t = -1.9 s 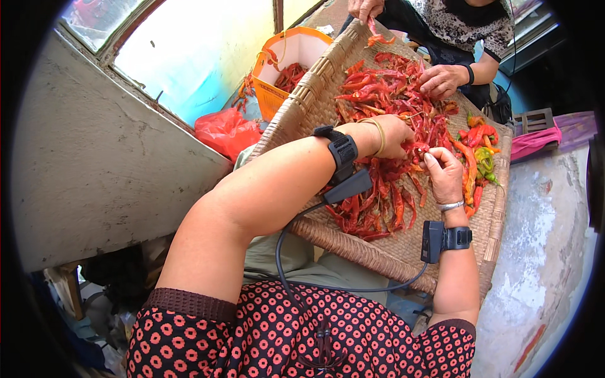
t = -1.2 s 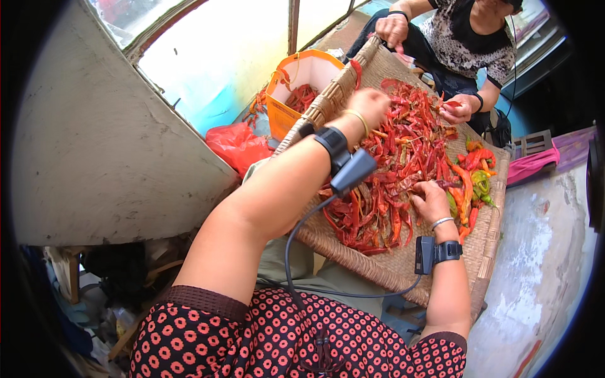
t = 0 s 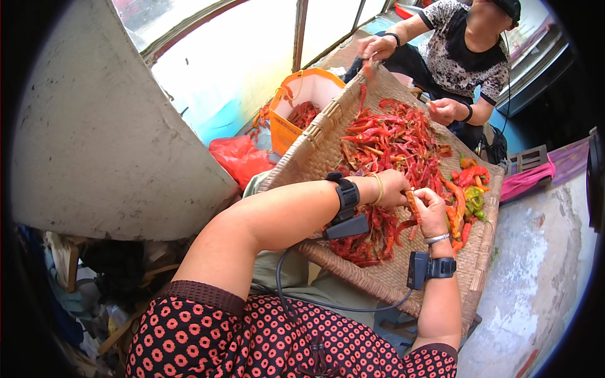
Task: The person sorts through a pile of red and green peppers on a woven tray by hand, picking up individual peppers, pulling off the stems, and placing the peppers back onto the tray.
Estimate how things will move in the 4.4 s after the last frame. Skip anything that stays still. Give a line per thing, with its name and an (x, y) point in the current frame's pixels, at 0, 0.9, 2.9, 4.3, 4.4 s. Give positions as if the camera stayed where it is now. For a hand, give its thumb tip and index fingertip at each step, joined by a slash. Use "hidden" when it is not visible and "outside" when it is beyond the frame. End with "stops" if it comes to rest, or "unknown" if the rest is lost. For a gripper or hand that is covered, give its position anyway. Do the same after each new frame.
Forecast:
left hand: (406, 202)/(404, 198) (382, 143)/(378, 144) (419, 189)/(422, 186) (418, 121)/(413, 133) (412, 100)/(411, 113)
right hand: (411, 196)/(411, 196) (403, 201)/(403, 195) (423, 210)/(424, 213) (427, 192)/(421, 192) (427, 192)/(422, 193)

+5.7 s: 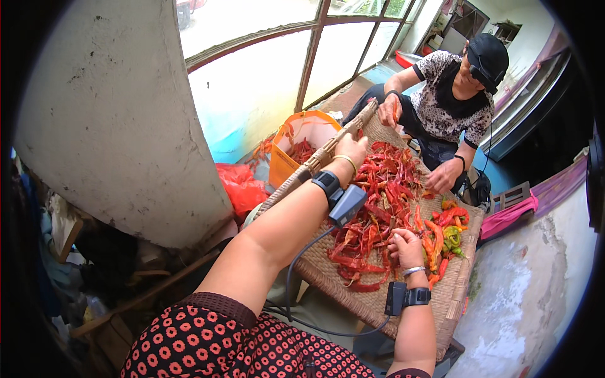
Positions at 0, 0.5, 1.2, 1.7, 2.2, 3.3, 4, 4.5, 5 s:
small red chili pepper: hidden hidden (410, 219) (352, 122) hidden hidden hidden hidden hidden
left hand: (367, 136)/(365, 139) (376, 239)/(379, 233) (400, 223)/(398, 219) (365, 123)/(363, 124) (405, 250)/(397, 249) (377, 243)/(380, 238) (377, 240)/(377, 235) (399, 218)/(403, 216) (382, 154)/(380, 154)
right hand: (396, 232)/(392, 228) (388, 245)/(397, 225) (410, 230)/(416, 219) (405, 232)/(408, 222) (418, 226)/(425, 216) (379, 253)/(383, 236) (383, 241)/(383, 237) (416, 224)/(411, 223) (388, 240)/(388, 235)

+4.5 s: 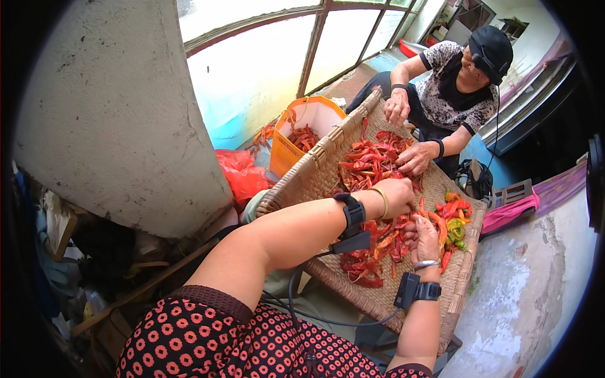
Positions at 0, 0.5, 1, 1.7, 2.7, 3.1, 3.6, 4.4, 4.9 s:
left hand: (404, 210)/(408, 207) (386, 143)/(384, 143) (380, 236)/(377, 230) (414, 207)/(412, 208) (370, 237)/(373, 228) (375, 230)/(377, 227) (396, 221)/(394, 219) (399, 207)/(402, 206) (400, 210)/(401, 208)
right hand: (420, 216)/(415, 214) (391, 232)/(391, 226) (384, 243)/(385, 235) (418, 217)/(418, 210) (376, 246)/(376, 235) (375, 243)/(376, 237) (390, 224)/(388, 229) (394, 225)/(393, 223) (388, 228)/(386, 226)

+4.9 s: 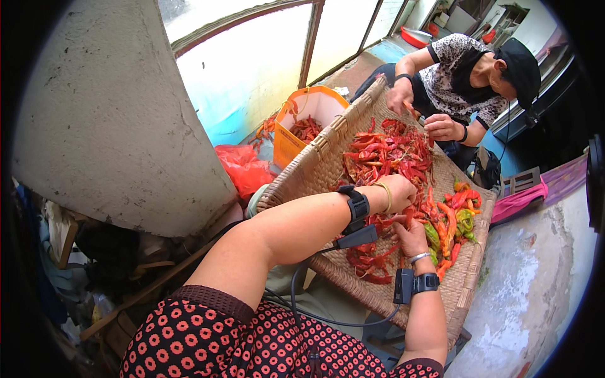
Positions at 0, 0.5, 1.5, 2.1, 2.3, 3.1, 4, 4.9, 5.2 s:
dried red chili pepper: (409, 217) (405, 220) (410, 216) (360, 104) (373, 121) hidden hidden hidden hidden
left hand: (406, 201)/(408, 199) (399, 207)/(401, 207) (409, 200)/(410, 201) (398, 161)/(398, 161) (388, 205)/(389, 199) (412, 164)/(413, 162) (382, 220)/(382, 216) (380, 211)/(383, 202) (385, 213)/(388, 206)
right hand: (395, 220)/(393, 218) (393, 223)/(392, 220) (399, 216)/(394, 216) (392, 224)/(393, 216) (391, 230)/(394, 218) (389, 232)/(392, 227) (395, 233)/(397, 227) (395, 229)/(399, 219) (395, 227)/(399, 219)

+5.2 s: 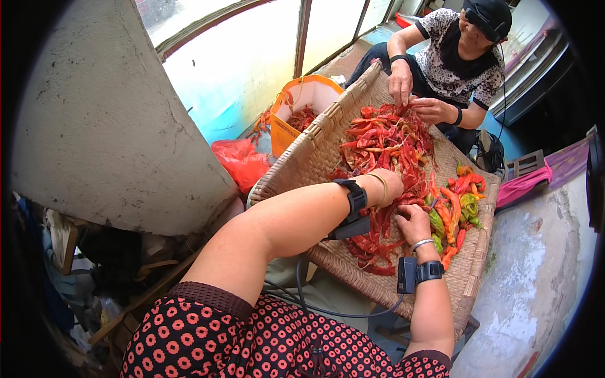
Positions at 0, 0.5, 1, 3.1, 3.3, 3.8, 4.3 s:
left hand: (387, 200)/(390, 193) (391, 203)/(391, 201) (389, 204)/(389, 202) (385, 209)/(385, 204) stops

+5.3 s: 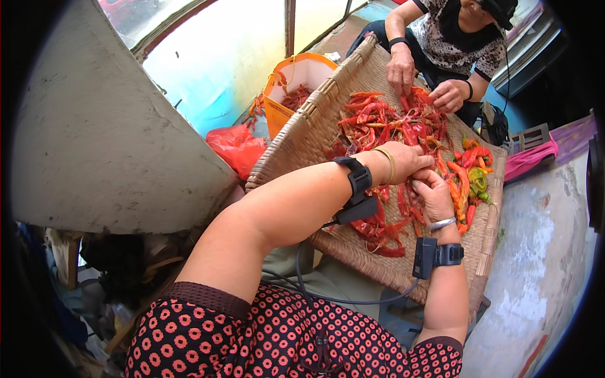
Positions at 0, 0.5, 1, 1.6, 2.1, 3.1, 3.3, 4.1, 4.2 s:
left hand: (411, 174)/(428, 161) (388, 64)/(382, 65) (391, 218)/(382, 210) (400, 192)/(400, 182) (388, 212)/(383, 204) (382, 183)/(385, 175) stops
right hand: (415, 179)/(413, 175) (421, 175)/(414, 175) (386, 224)/(379, 221) (405, 202)/(405, 192) (392, 224)/(391, 224) (401, 213)/(403, 203) (400, 208)/(403, 201) (400, 197)/(402, 187) (400, 197)/(402, 188)

